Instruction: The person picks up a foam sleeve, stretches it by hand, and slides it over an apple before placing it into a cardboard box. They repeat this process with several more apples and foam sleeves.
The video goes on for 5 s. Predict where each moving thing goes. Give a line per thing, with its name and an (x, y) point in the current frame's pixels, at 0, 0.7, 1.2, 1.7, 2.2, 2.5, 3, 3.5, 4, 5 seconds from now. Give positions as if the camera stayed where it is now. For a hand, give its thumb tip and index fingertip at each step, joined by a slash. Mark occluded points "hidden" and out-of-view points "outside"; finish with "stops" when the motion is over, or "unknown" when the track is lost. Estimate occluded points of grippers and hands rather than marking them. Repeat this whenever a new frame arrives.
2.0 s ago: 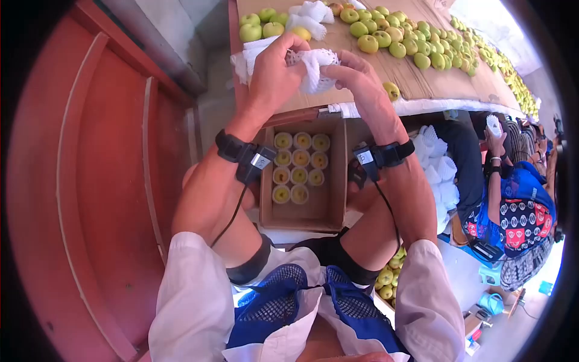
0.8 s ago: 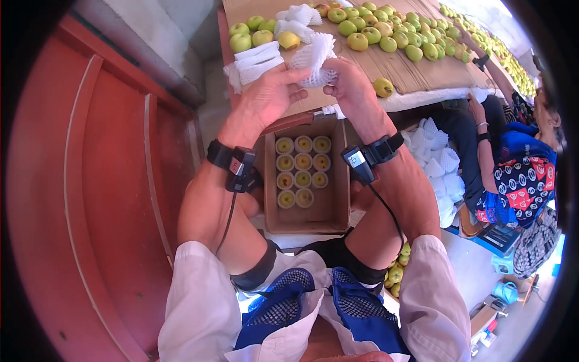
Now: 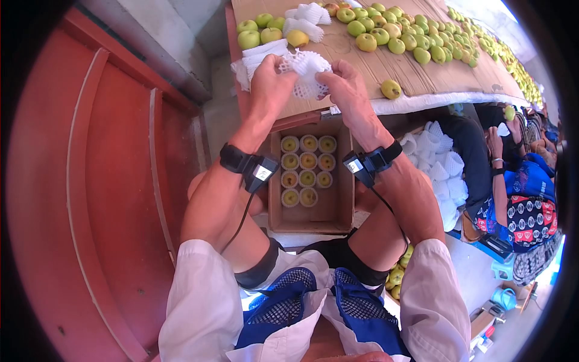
white foam net sleeve: (305, 73) (314, 73) (300, 67) (323, 75) (321, 96) (327, 103) (327, 108) (297, 70) (303, 73) (311, 74)
left hand: (296, 72)/(289, 64) (293, 62)/(301, 60) (269, 66)/(282, 56) (286, 78)/(301, 64) (301, 81)/(314, 81) (309, 98)/(322, 99) (319, 108)/(327, 108) (301, 77)/(301, 59) (308, 92)/(307, 69) (281, 66)/(284, 63)
right hand: (319, 76)/(320, 74) (318, 76)/(313, 68) (332, 64)/(312, 69) (346, 61)/(326, 52) (329, 65)/(310, 59) (319, 72)/(303, 66) (317, 74)/(303, 71) (326, 60)/(325, 76) (321, 68)/(315, 73) (329, 68)/(320, 66)

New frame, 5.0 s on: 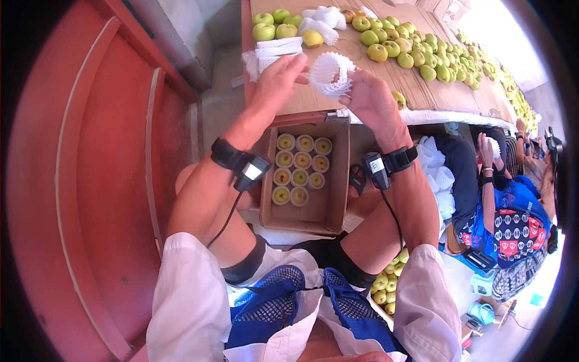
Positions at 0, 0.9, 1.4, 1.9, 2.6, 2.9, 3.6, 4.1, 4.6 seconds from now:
white foam net sleeve: (331, 74) (330, 81) (283, 56) (267, 40) (260, 33) (263, 34) (293, 40) (322, 60) (322, 76)
yellow apple: (312, 38) (312, 38) (312, 38) (310, 37) (331, 46) (323, 71) (321, 87) stops
left hand: (305, 60)/(305, 58) (310, 57)/(326, 64) (264, 40)/(276, 42) (243, 27)/(256, 28) (234, 25)/(249, 23) (238, 26)/(253, 23) (268, 30)/(284, 29) (300, 45)/(312, 43) (312, 61)/(314, 57)
right hand: (350, 71)/(341, 68) (350, 75)/(337, 73) (344, 56)/(334, 57) (309, 29)/(315, 36) (346, 40)/(330, 47) (322, 72)/(339, 55) (336, 53)/(327, 56) (342, 39)/(316, 38) (339, 64)/(331, 70)

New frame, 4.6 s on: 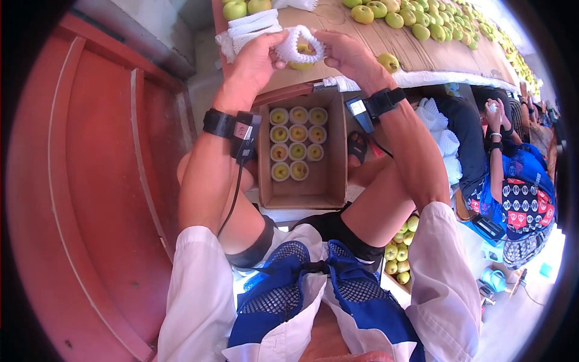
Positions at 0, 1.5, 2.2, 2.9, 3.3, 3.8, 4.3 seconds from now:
white foam net sleeve: (299, 46) (308, 52) (305, 42) (318, 36) (316, 36) (318, 36) (299, 38)
yellow apple: (301, 56) (305, 48) (303, 39) (319, 31) (318, 31) (320, 33) (297, 34)
left hand: (284, 32)/(287, 27) (280, 34)/(281, 41) (275, 30)/(283, 32) (287, 24)/(295, 27) (306, 23)/(310, 25) (308, 28)/(315, 26) (279, 35)/(283, 30)
right hand: (316, 31)/(308, 39) (316, 24)/(315, 35) (315, 12)/(315, 21) (344, 8)/(330, 16) (348, 10)/(331, 19) (352, 14)/(336, 17) (308, 43)/(310, 9)

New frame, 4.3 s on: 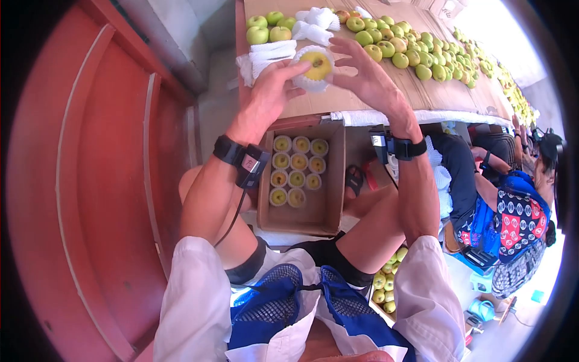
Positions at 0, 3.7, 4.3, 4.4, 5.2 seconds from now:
white foam net sleeve: (313, 70) (316, 195) stops
yellow apple: (315, 66) (316, 195) stops
white foam net sleeve: (266, 65) (266, 65) (266, 65) (274, 61) (283, 37)

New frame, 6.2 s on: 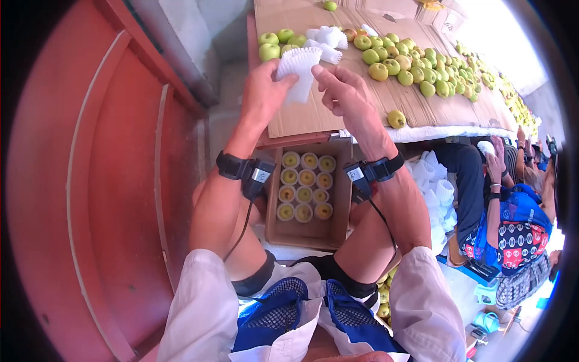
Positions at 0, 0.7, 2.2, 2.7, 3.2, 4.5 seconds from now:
white foam net sleeve: (298, 72) (316, 77) (305, 77) (319, 76) (314, 82) (322, 85)
left hand: (296, 76)/(291, 68) (295, 83)/(307, 69) (290, 64)/(302, 60) (307, 80)/(310, 74) (296, 67)/(305, 61) (303, 80)/(298, 75)
right hand: (319, 72)/(319, 82) (330, 77)/(319, 79) (333, 70)/(320, 72) (346, 69)/(335, 67) (337, 73)/(327, 71) (337, 79)/(328, 80)

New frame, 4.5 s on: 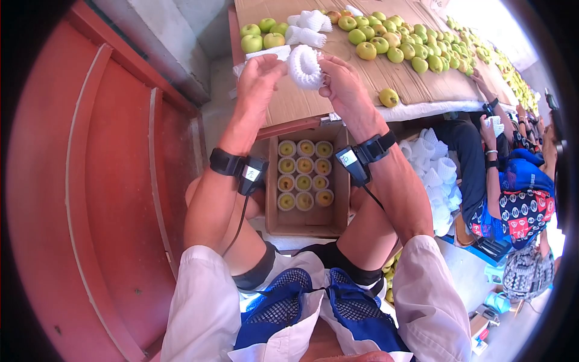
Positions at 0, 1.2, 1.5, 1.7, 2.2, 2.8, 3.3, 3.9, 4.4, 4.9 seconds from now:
white foam net sleeve: (306, 67) (272, 56) (275, 57) (278, 58) (291, 59) (298, 65) (299, 73) (288, 67) (282, 59) (281, 57)
left hand: (284, 63)/(280, 59) (264, 58)/(266, 39) (266, 58)/(268, 42) (271, 58)/(271, 44) (275, 65)/(275, 54) (273, 56)/(286, 51) (275, 57)/(296, 55) (269, 54)/(283, 47) (262, 47)/(273, 38) (261, 48)/(270, 38)
right hand: (320, 59)/(311, 61) (298, 59)/(291, 57) (306, 48)/(287, 58) (305, 48)/(288, 59) (303, 53)/(299, 54) (314, 52)/(301, 51) (313, 50)/(298, 53) (343, 63)/(334, 63) (382, 101)/(386, 86) (397, 83)/(388, 87)

